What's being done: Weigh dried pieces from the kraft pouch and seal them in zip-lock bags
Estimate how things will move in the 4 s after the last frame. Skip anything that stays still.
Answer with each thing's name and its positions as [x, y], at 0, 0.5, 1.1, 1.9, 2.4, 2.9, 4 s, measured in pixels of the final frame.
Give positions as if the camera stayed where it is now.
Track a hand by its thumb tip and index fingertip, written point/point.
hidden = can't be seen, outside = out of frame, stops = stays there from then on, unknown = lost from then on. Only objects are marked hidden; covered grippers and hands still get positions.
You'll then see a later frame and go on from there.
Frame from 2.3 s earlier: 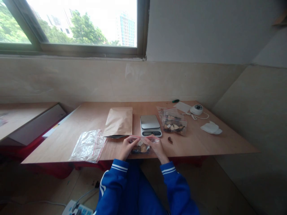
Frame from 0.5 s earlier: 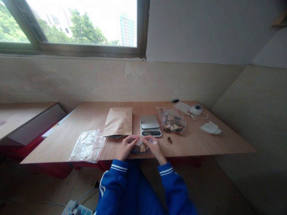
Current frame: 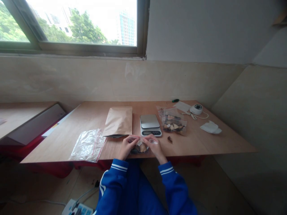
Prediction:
clear zip-lock bag of dried pieces: [140, 146] [141, 145] [141, 146] [138, 144] [137, 145] [170, 124] [174, 123]
left hand: [139, 139]/[139, 138] [140, 139]/[140, 139] [139, 139]/[139, 139] [125, 133]/[129, 141] [125, 133]/[130, 139] [128, 133]/[137, 135] [121, 135]/[121, 129]
right hand: [144, 139]/[144, 140] [143, 139]/[142, 138] [143, 138]/[142, 138] [155, 133]/[146, 134] [153, 134]/[146, 135] [178, 120]/[179, 118] [168, 138]/[166, 137]

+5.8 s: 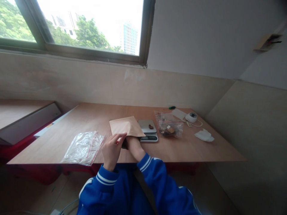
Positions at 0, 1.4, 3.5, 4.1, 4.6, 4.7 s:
bunch of tan and dark dried pieces: hidden hidden hidden [142, 135] [146, 128] [147, 128]
left hand: [125, 136]/[126, 135] [113, 135]/[112, 133] [119, 135]/[119, 133] stops
right hand: [125, 137]/[121, 136] [147, 124]/[146, 121] [125, 142]/[120, 141] [146, 138]/[143, 136] [148, 129]/[145, 128] [151, 129]/[148, 127]

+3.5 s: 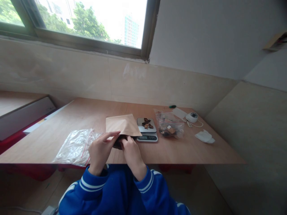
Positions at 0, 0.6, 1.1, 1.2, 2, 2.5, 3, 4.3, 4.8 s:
bunch of tan and dark dried pieces: hidden [142, 136] [145, 128] [147, 128] [149, 128] [151, 129] [151, 129] [149, 127] [149, 127]
left hand: [117, 135]/[117, 133] [115, 133]/[114, 130] [116, 135]/[115, 132] [116, 135]/[115, 132] [116, 136]/[116, 133] [116, 136]/[116, 133] [116, 135]/[116, 133] [117, 136]/[117, 134] [122, 139]/[122, 137]
right hand: [123, 142]/[118, 142] [146, 139]/[143, 137] [148, 129]/[145, 127] [151, 129]/[148, 126] [154, 129]/[151, 124] [153, 134]/[152, 131] [148, 133]/[147, 133] [134, 139]/[128, 140] unknown

